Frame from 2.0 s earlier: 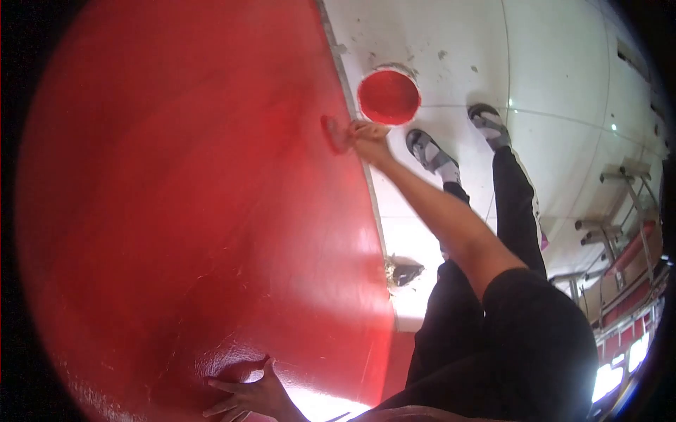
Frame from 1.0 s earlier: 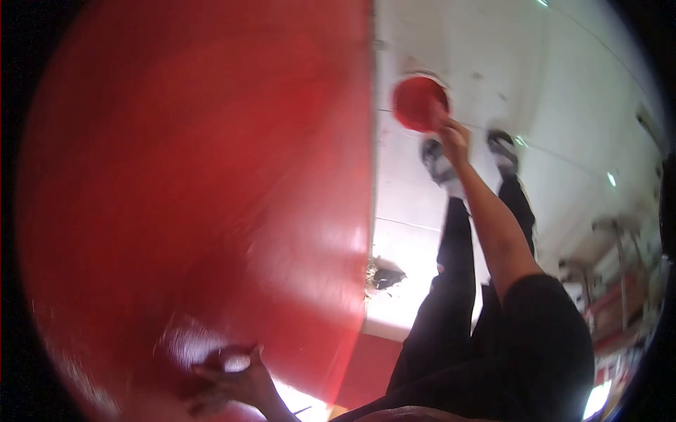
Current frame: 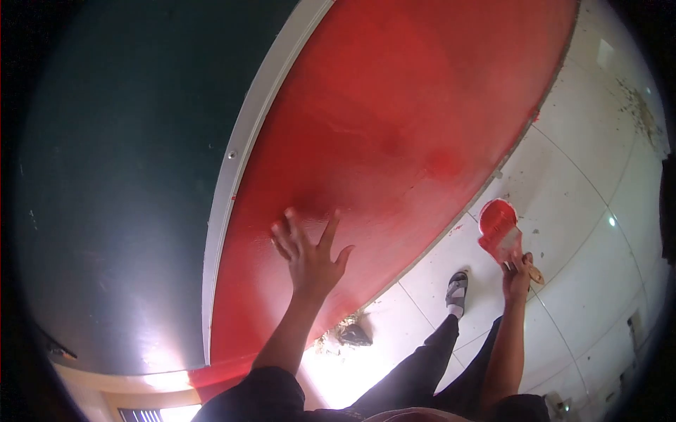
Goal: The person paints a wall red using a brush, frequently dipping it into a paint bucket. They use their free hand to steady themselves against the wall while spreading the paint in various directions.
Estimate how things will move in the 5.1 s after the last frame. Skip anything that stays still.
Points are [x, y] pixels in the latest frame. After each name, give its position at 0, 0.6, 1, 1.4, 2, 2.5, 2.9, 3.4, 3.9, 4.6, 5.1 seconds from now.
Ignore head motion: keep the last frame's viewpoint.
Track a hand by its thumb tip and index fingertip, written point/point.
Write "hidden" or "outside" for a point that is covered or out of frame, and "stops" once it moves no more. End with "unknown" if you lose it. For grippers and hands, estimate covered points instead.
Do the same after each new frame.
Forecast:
wide paintbrush with wooden handle: [509, 249] [362, 134] [427, 186] [354, 136] [377, 169] [442, 200] [341, 144] [427, 195] [365, 164] [370, 132] [464, 193]
left hand: [342, 250]/[334, 215] [313, 259]/[272, 234] stops
right hand: [516, 254]/[523, 258] [384, 143]/[415, 158] [433, 188]/[450, 200] [376, 152]/[403, 166] [393, 188]/[411, 198] [448, 201]/[463, 212] [359, 157]/[394, 168] [431, 191]/[450, 205] [375, 177]/[403, 191] [387, 139]/[424, 155] [459, 192]/[472, 203]

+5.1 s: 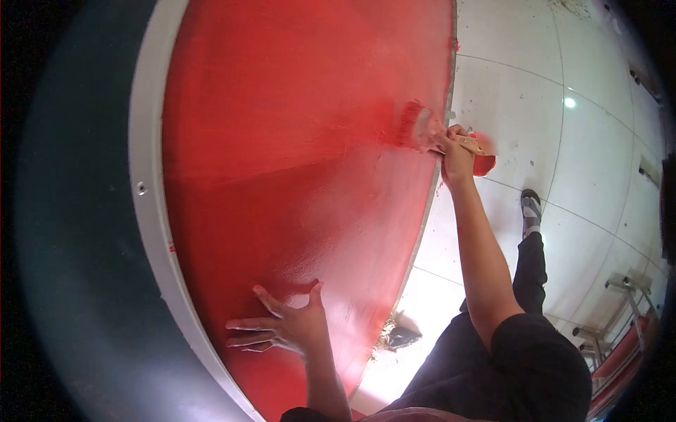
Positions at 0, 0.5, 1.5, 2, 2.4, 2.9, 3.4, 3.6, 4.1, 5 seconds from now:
wide paintbrush with wooden handle: [435, 132] [400, 161] [412, 195] [304, 221] [421, 192] [257, 225] [373, 204] [305, 212] [413, 169] [416, 168]
right hand: [430, 134]/[449, 137] [407, 162]/[426, 167] [401, 195]/[417, 203] [319, 237]/[365, 239] [415, 191]/[434, 195] [274, 235]/[322, 232] [380, 217]/[409, 225] [324, 232]/[368, 237] [414, 172]/[424, 181] [409, 172]/[421, 180]

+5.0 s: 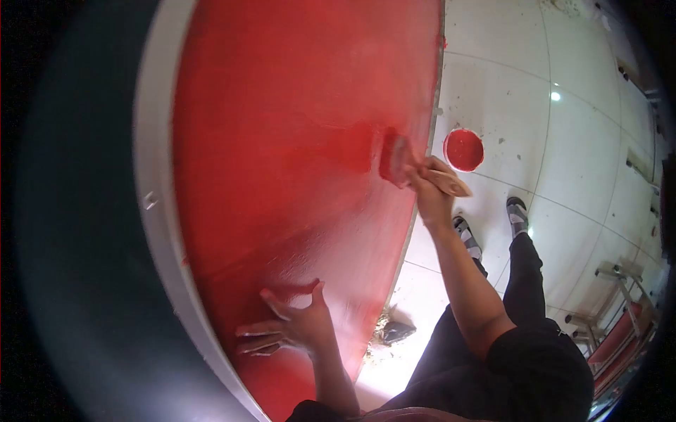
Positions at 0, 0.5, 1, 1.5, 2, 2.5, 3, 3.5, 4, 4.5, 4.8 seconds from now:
wide paintbrush with wooden handle: [412, 167] [322, 254] [409, 210] [367, 225] [402, 201] [432, 182] [433, 165] [516, 125] [489, 150] [469, 164] [444, 170]
bucket of red paint: [464, 150] [464, 150] [464, 150] [464, 150] [464, 150] [464, 150] [464, 150] [463, 152] [459, 160] [452, 195] [449, 198]
left hand: [319, 283]/[258, 287] [319, 284]/[261, 293] [324, 297]/[278, 304] [326, 297]/[275, 310] [325, 294]/[275, 310] [360, 268]/[336, 287] [453, 210]/[451, 208] [465, 179]/[468, 164] [462, 187]/[460, 185] [461, 220]/[457, 217] [464, 228]/[456, 218]
right hand: [405, 171]/[417, 178] [343, 269]/[382, 271] [402, 212]/[409, 215] [379, 234]/[395, 236] [411, 208]/[429, 212] [426, 184]/[431, 186] [431, 167]/[439, 170] [518, 124]/[523, 127] [493, 150]/[496, 147] [471, 164]/[473, 161] [456, 177]/[460, 176]

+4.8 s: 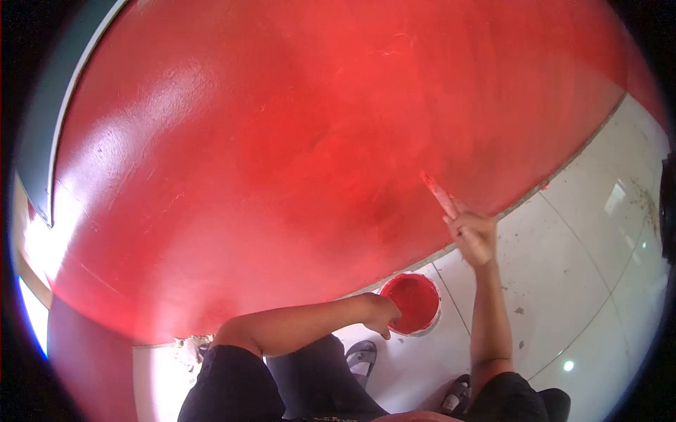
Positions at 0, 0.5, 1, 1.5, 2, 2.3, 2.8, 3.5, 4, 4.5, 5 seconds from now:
wide paintbrush with wooden handle: [446, 203] [389, 172] [367, 112] [389, 180] [416, 226] [421, 249] [404, 294] [412, 293] [436, 295] [485, 207] [495, 244]
left hand: [386, 339]/[392, 322] [373, 328]/[374, 314] [369, 330]/[372, 316] [373, 327]/[373, 314] [368, 326]/[367, 312] [373, 304]/[370, 286] [374, 303]/[366, 296] [383, 302]/[381, 281] [375, 308]/[375, 295] [371, 263]/[368, 250] [360, 246]/[356, 205]
right hand: [452, 233]/[458, 235] [412, 204]/[417, 197] [372, 150]/[384, 138] [405, 196]/[407, 192] [424, 244]/[426, 240] [430, 262]/[438, 264] [402, 298]/[407, 299] [410, 298]/[416, 300] [438, 294]/[450, 290] [490, 214]/[495, 221] [496, 246]/[501, 251]

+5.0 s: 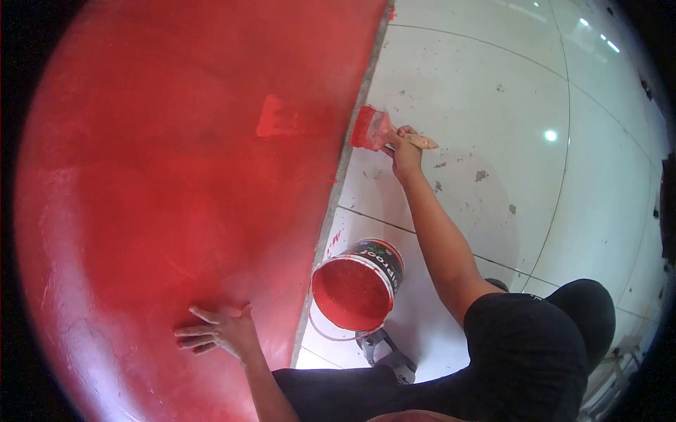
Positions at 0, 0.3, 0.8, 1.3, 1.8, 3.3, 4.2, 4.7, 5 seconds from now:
wide paintbrush with wooden handle: [384, 133] [380, 124] [326, 93] [375, 133] [362, 173] [369, 134] [380, 117] [363, 105] [386, 114]
right hand: [388, 133]/[401, 134] [378, 125]/[391, 123] [338, 96]/[358, 93] [371, 132]/[384, 133] [362, 173]/[375, 178] [369, 140]/[383, 146] [375, 116]/[387, 117] [364, 102]/[376, 104] [382, 113]/[392, 114]

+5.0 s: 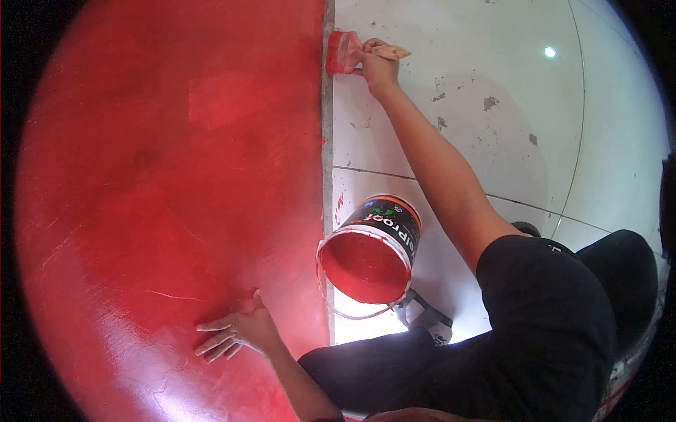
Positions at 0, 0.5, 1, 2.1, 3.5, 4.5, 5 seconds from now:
wide paintbrush with wooden handle: [357, 53] [352, 49] [323, 45] [289, 46] [262, 91] [334, 104] [314, 122]
right hand: [351, 52]/[363, 50] [344, 48]/[358, 44] [322, 49]/[341, 46] [288, 32]/[294, 35] [266, 77]/[267, 71] [319, 98]/[325, 94] [42, 235]/[42, 222]

